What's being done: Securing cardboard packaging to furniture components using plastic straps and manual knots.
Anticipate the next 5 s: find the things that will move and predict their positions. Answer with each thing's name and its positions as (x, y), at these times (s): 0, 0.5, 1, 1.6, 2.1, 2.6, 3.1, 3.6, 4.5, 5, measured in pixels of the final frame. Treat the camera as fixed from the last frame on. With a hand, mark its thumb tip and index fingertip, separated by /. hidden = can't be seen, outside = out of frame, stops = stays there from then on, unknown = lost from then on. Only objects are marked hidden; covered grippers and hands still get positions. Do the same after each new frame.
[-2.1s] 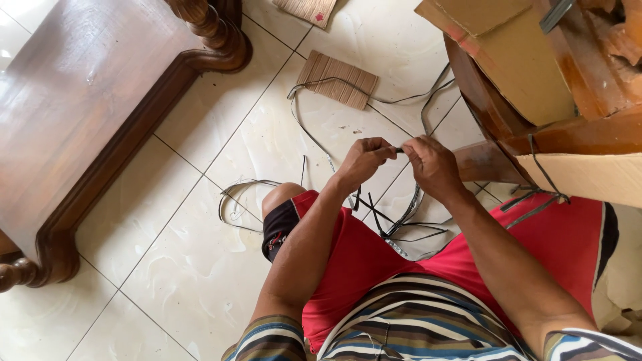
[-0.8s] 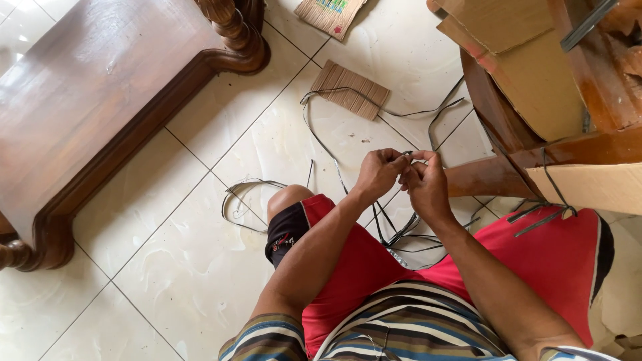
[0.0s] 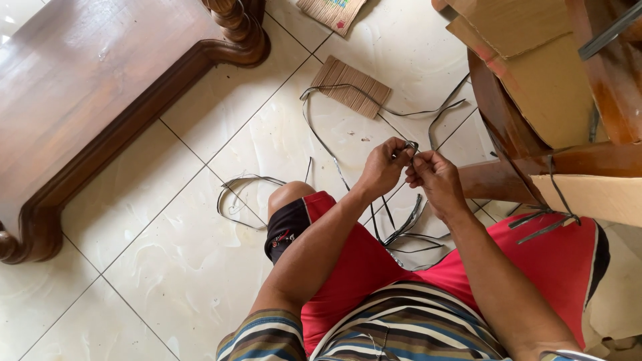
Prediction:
long black plastic strap: (411, 147) (414, 155) (412, 156) (410, 160) (411, 151) (411, 148) (414, 163) (408, 160) (419, 153) (417, 155)
left hand: (412, 153)/(413, 156) (417, 162)/(417, 164) (417, 164)/(416, 165) (414, 168)/(410, 171) (414, 152)/(417, 155) (416, 151)/(416, 150) (420, 170)/(417, 167) (411, 168)/(407, 171) (425, 156)/(422, 155) (415, 146)/(417, 157)
right hand: (415, 158)/(413, 161) (418, 159)/(416, 162) (418, 157)/(415, 158) (418, 158)/(416, 159) (421, 151)/(417, 154) (420, 153)/(418, 151) (417, 161)/(419, 156) (417, 159)/(422, 146) (422, 153)/(433, 144) (422, 158)/(422, 152)

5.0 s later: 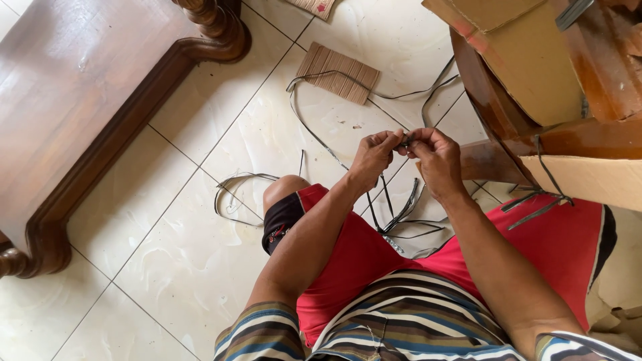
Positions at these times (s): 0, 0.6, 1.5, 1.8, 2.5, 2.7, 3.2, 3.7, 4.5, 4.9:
wooden armchair wrapped in cardboard: (555, 95) (555, 95) (555, 95) (555, 95) (555, 95) (555, 95) (555, 95) (555, 95) outside outside
long black plastic strap: (405, 140) (406, 138) (413, 138) (416, 143) (411, 144) (414, 144) (418, 160) (461, 197) (512, 193) (596, 194)
left hand: (402, 131)/(406, 142) (401, 132)/(406, 141) (414, 143)/(412, 148) (413, 147)/(414, 150) (403, 145)/(406, 150) (401, 150)/(406, 154) (419, 164)/(420, 165) (494, 186)/(451, 137) (508, 165)/(487, 136) (428, 137)/(394, 96)
right hand: (410, 143)/(410, 136) (414, 139)/(414, 137) (421, 133)/(420, 135) (425, 135)/(424, 137) (420, 135)/(417, 148) (426, 132)/(422, 145) (426, 156)/(422, 157) (459, 199)/(452, 213) (520, 192)/(509, 192) (587, 196)/(568, 192)

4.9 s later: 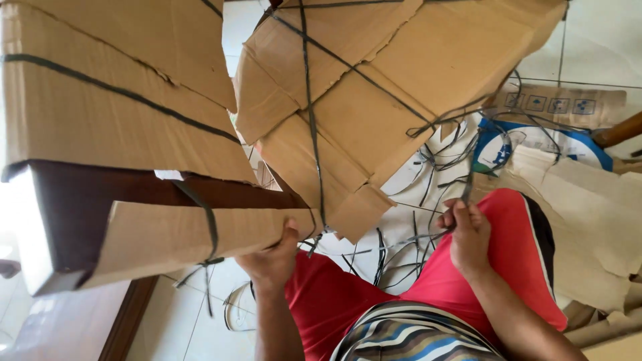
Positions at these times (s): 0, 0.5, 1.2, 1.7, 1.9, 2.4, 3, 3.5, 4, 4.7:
long black plastic strap: (464, 199) (457, 149) (385, 137) (396, 149) (394, 149) (415, 139) (394, 139) (368, 49) (319, 10) (345, 27)
left hand: (295, 221)/(256, 209) (271, 255)/(211, 263) (355, 158)/(367, 170) (308, 161)/(327, 175) (292, 164)/(309, 174) (358, 190)/(323, 145) (290, 146)/(308, 152) (307, 153)/(316, 151) (342, 101)/(349, 99) (366, 54)/(340, 57)
right hand: (459, 203)/(446, 205) (451, 157)/(432, 162) (418, 174)/(401, 177) (488, 140)/(478, 156) (498, 136)/(487, 145) (491, 149)/(485, 154) (505, 147)/(499, 156) (484, 112)/(472, 125) (362, 12)/(355, 22) (330, 11)/(318, 4)

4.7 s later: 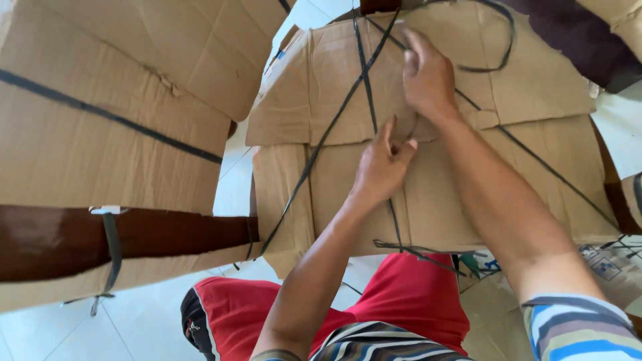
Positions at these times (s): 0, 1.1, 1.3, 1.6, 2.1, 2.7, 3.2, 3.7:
long black plastic strap: (413, 90) (406, 110) (403, 111) (402, 114) (403, 114) (397, 125) (392, 123) (374, 148)
left hand: (411, 142)/(391, 117) (386, 190)/(389, 179) (385, 192)/(389, 179) (384, 193)/(389, 183) (383, 192)/(387, 179) (381, 184)/(383, 169) (383, 203)/(374, 175) (380, 185)/(376, 162)
right hand: (410, 60)/(404, 42) (468, 60)/(473, 65) (472, 46)/(488, 39) (482, 42)/(489, 46) (441, 49)/(456, 5) (385, 131)/(401, 142) (400, 59)/(404, 66) (370, 149)/(384, 160)

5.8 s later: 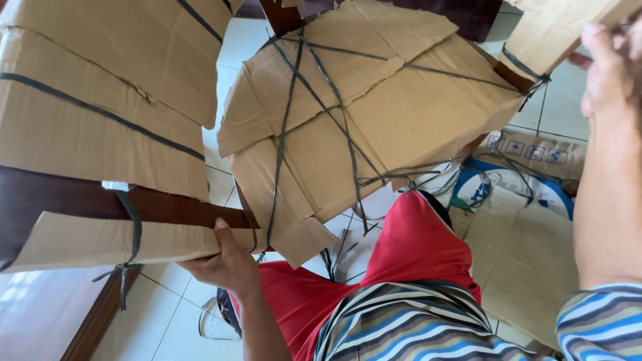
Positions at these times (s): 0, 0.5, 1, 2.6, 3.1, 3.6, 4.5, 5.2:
wooden armchair wrapped in cardboard: (291, 120) (280, 127) (272, 133) hidden (278, 125) (298, 80) outside outside
left hand: (219, 220)/(180, 233) (230, 277)/(204, 271) (306, 279)/(301, 270) (278, 281)/(282, 295) (157, 215)/(127, 235) (184, 248)/(144, 251) (362, 344)/(357, 358) outside/(461, 22)

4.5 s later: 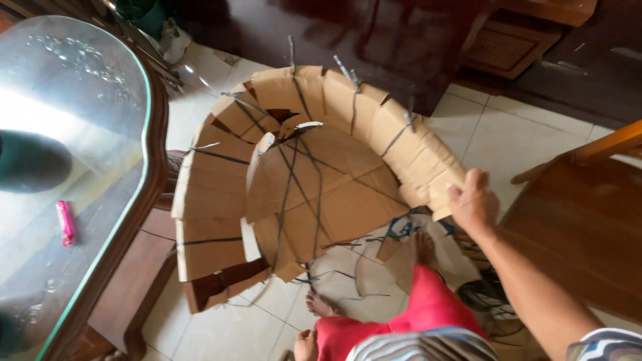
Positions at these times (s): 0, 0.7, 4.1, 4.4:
wooden armchair wrapped in cardboard: (306, 186) (317, 161) (317, 98) (329, 87)
long black plastic strap: (320, 196) (320, 196) (377, 168) (379, 168)
left hand: (315, 324)/(314, 328) (368, 204)/(362, 208) (388, 95)/(355, 117) (388, 81)/(358, 98)
right hand: (449, 183)/(470, 179) (450, 184)/(466, 180) (382, 171)/(385, 175) (386, 168)/(390, 176)

